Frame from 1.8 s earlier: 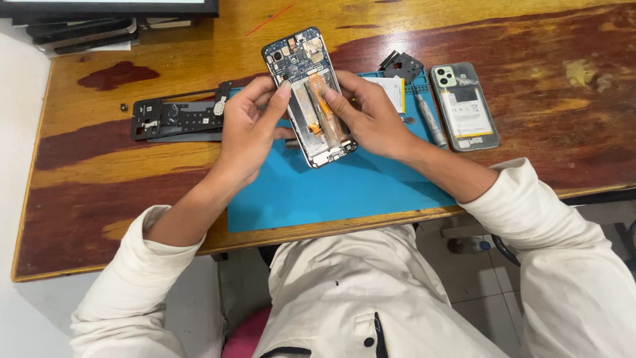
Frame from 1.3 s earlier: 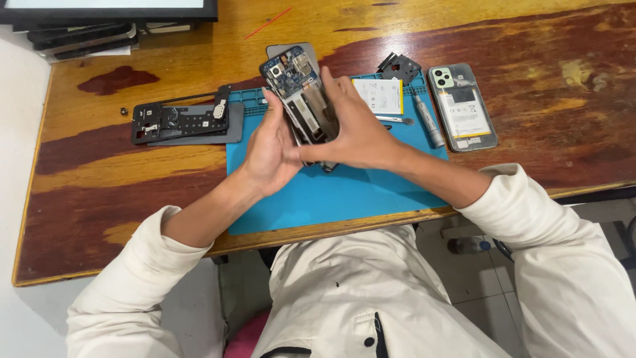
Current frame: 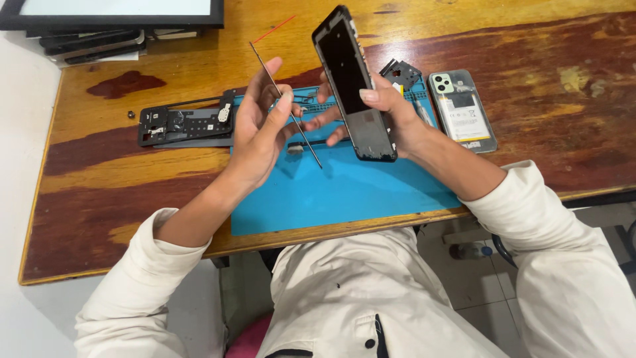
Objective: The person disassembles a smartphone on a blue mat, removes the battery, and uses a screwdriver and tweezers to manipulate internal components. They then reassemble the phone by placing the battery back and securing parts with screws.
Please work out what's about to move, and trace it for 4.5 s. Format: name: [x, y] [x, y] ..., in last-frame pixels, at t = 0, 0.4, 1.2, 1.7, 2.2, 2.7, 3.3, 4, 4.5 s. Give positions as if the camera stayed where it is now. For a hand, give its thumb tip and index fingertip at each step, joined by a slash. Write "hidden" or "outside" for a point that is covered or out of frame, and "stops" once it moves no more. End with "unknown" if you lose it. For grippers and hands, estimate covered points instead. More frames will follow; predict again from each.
opened smartphone chassis: [354, 85] [362, 82] [336, 101] [336, 101] [329, 96] [321, 100] [308, 112] [304, 113] [287, 97]
black display panel: [286, 105] [295, 126] [299, 133] [301, 134] [297, 122] [305, 114] [305, 113] [301, 115] [285, 99]
left hand: [287, 99]/[277, 62] [313, 133]/[299, 97] [313, 136]/[300, 106] [318, 141]/[304, 110] [315, 132]/[310, 90] [316, 126]/[305, 75] [307, 113]/[297, 76] [307, 122]/[292, 77] [268, 87]/[269, 71]
right hand: [371, 93]/[326, 72] [379, 86]/[333, 80] [350, 121]/[320, 78] [333, 135]/[314, 71] [324, 130]/[317, 57] [325, 135]/[305, 83] [317, 126]/[298, 100] [312, 143]/[299, 99] [314, 146]/[305, 96]

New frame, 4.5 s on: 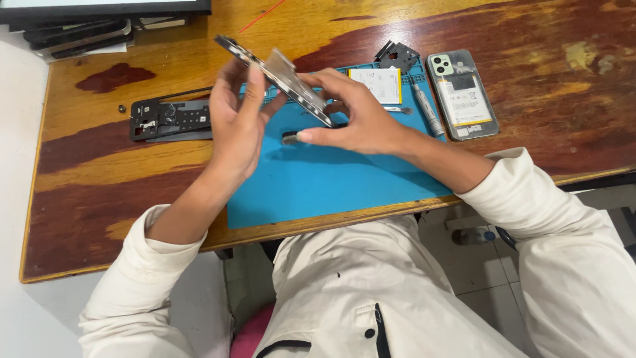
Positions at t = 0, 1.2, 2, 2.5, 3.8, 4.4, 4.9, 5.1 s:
opened smartphone chassis: [276, 83] [305, 106] [322, 166] [329, 167] [322, 166] stops
black cleaning brush: [295, 136] [295, 136] [295, 136] [321, 108] [355, 90] stops
left hand: [255, 72]/[257, 56] [264, 90]/[279, 74] [299, 172]/[298, 140] [306, 202]/[314, 145] [300, 203]/[310, 156] [295, 215]/[304, 176] [303, 224]/[299, 182] [303, 215]/[297, 178]
right hand: [306, 134]/[295, 81] [333, 143]/[315, 70] [352, 191]/[326, 140] [340, 154]/[334, 129] [342, 180]/[329, 172] [336, 185]/[320, 179] stops

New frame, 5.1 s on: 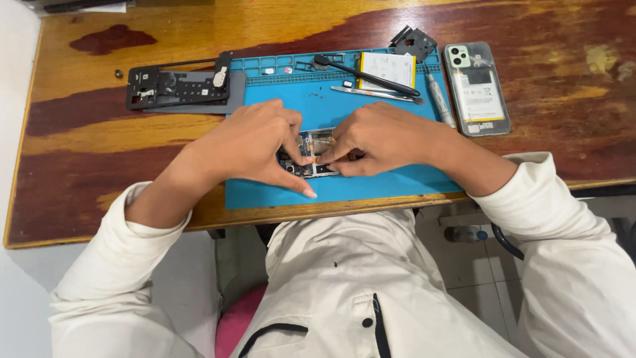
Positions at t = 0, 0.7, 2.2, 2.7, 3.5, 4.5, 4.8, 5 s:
left hand: [304, 203]/[300, 164] [290, 199]/[307, 150] [311, 101]/[313, 95] [300, 170]/[312, 148] [300, 198]/[308, 163] stops
right hand: [341, 175]/[323, 168] [339, 177]/[321, 168] [341, 179]/[326, 168] [340, 179]/[322, 167] [339, 179]/[327, 166] [344, 178]/[335, 166] stops

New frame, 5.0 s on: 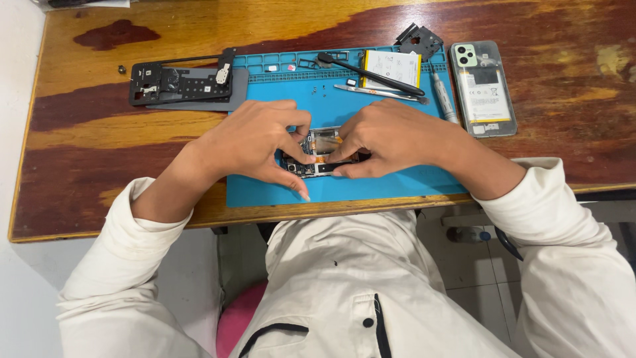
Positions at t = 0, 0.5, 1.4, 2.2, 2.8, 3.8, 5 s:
opened smartphone chassis: [325, 152] [324, 154] [326, 153] [333, 152] [333, 152] [287, 155] [288, 155]
black cleaning brush: [371, 75] [371, 75] [371, 75] [371, 75] [348, 71] [354, 69] [288, 95]
thin metal pry tool: [380, 92] [380, 92] [380, 92] [380, 92] [380, 92] [380, 92] [363, 93]
silver and black loudspeaker module: hidden hidden hidden [381, 159] [381, 159] [335, 165] [336, 165]
left hand: [300, 201]/[306, 163] [304, 204]/[304, 163] [306, 203]/[300, 162] [307, 168]/[285, 148] [311, 191]/[326, 110] [257, 184]/[273, 127] [271, 94]/[263, 85]
right hand: [343, 177]/[337, 165] [341, 178]/[336, 167] [360, 168]/[346, 160] [366, 92]/[364, 78] [370, 75]/[367, 67] [359, 77]/[360, 67] [370, 97]/[367, 83]

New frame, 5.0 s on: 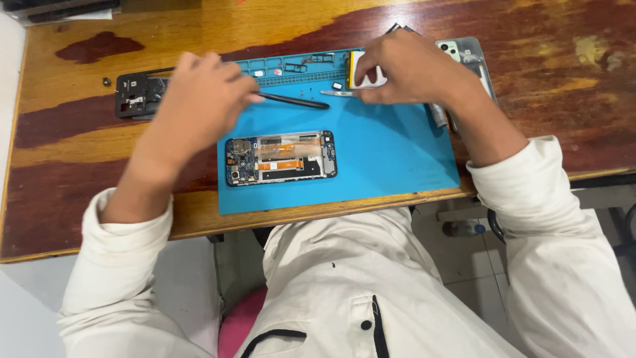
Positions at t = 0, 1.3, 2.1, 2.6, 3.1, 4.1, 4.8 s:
opened smartphone chassis: [281, 158] [294, 163] [293, 163] [294, 163] [305, 164] [293, 157] [282, 162]
black cleaning brush: [278, 98] [265, 103] stops
thin metal pry tool: [353, 93] [350, 127] [357, 125] [360, 132] [381, 121] [413, 108] [368, 125]
silver and black loudspeaker module: [329, 165] [329, 165] [329, 165] [329, 165] [329, 165] [330, 156] [295, 108]
left hand: [261, 98]/[252, 90] [315, 200]/[331, 159] [314, 199]/[331, 160] [316, 193]/[333, 159] [329, 185]/[334, 162] [326, 165]/[328, 140] [294, 127]/[294, 102]
right hand: [360, 96]/[356, 83] [347, 137]/[346, 149] [353, 139]/[347, 151] [350, 157]/[348, 159] [370, 136]/[357, 148] [382, 114]/[376, 132] [340, 91]/[339, 81]

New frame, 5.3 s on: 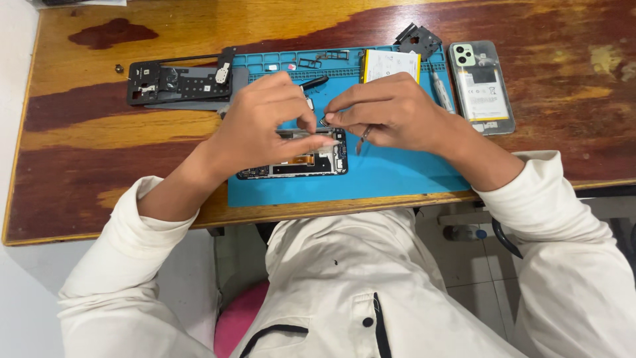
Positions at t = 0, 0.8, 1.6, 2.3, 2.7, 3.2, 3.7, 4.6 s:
opened smartphone chassis: [292, 158] [292, 158] [292, 158] [310, 163] [315, 159] [318, 162] [316, 160] [315, 154]
thin metal pry tool: [366, 133] [363, 134] [356, 145] [366, 130] [365, 120] stops
tiny black and white rectangular component: [324, 121] [336, 153] [336, 153] hidden hidden hidden hidden hidden
left hand: [331, 147]/[309, 127] [317, 147]/[307, 133] [313, 138]/[308, 128] [326, 206]/[331, 164] [327, 195]/[338, 169] [334, 193]/[338, 163] [340, 180]/[337, 169] [338, 201]/[340, 172]
right hand: [345, 121]/[334, 121] [348, 154]/[331, 149] [346, 164]/[339, 157] [361, 150]/[352, 146] [358, 135]/[353, 132] [353, 133]/[352, 130] stops

